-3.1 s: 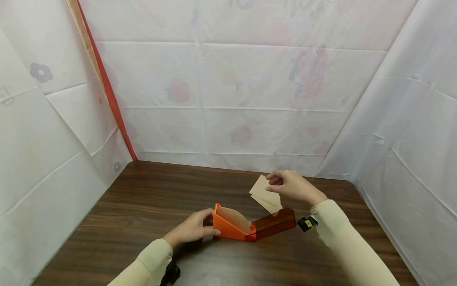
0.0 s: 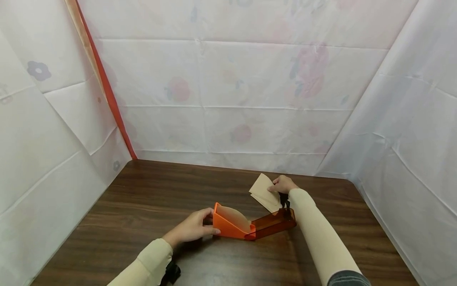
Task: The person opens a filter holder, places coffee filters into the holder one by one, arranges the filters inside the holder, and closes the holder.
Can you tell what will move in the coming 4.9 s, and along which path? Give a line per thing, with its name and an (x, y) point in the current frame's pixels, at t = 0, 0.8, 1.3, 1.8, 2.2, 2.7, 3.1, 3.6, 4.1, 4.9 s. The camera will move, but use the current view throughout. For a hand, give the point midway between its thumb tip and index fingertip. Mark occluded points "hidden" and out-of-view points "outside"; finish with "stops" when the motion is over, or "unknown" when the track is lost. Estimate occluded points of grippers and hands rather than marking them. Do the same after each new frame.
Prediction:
right hand: (265, 187) (265, 187) (265, 187) (267, 185) (269, 182) (271, 181) (272, 178) stops

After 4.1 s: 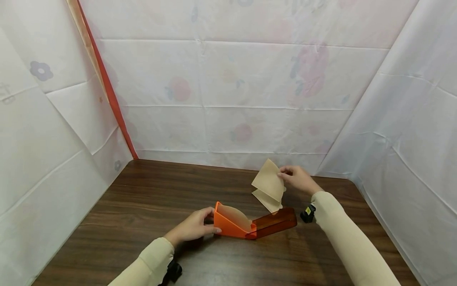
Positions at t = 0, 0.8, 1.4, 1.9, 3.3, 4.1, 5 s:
brown paper coffee filter: (268, 181) (265, 180) (262, 183) (259, 188) (242, 207) (238, 217) (235, 219)
right hand: (272, 175) (270, 175) (268, 178) (264, 183) (244, 202) (236, 211) (232, 216)

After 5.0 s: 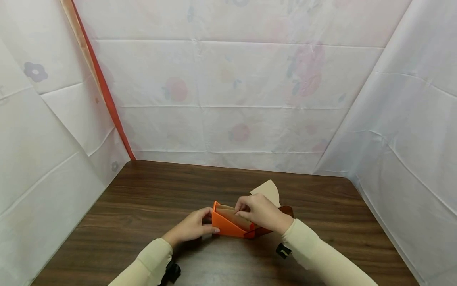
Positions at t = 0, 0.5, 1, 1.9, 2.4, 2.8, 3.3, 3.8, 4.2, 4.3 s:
right hand: (230, 216) (228, 216) (228, 215) (244, 193) (257, 184) (263, 184) (266, 188) (267, 189) (267, 194) (267, 196)

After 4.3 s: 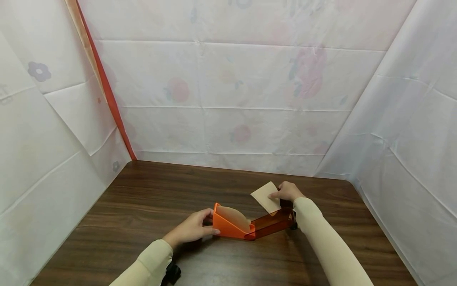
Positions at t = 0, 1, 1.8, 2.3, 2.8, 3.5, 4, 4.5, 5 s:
brown paper coffee filter: (267, 197) (268, 195) (270, 195) (271, 193) (272, 191) (273, 188) (269, 187) (267, 186) (265, 186)
right hand: (268, 197) (269, 195) (271, 195) (273, 192) (274, 187) (273, 182) (270, 180) (267, 180) (262, 179)

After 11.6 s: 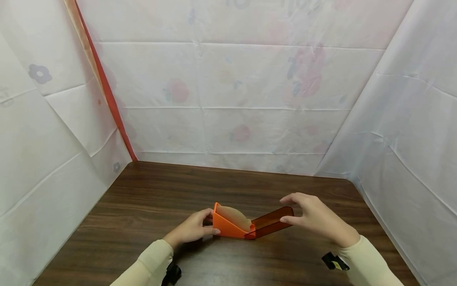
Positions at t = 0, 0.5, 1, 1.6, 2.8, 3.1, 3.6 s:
right hand: (275, 212) (280, 216) (280, 220) (277, 218) (252, 209) (241, 208) (227, 208)

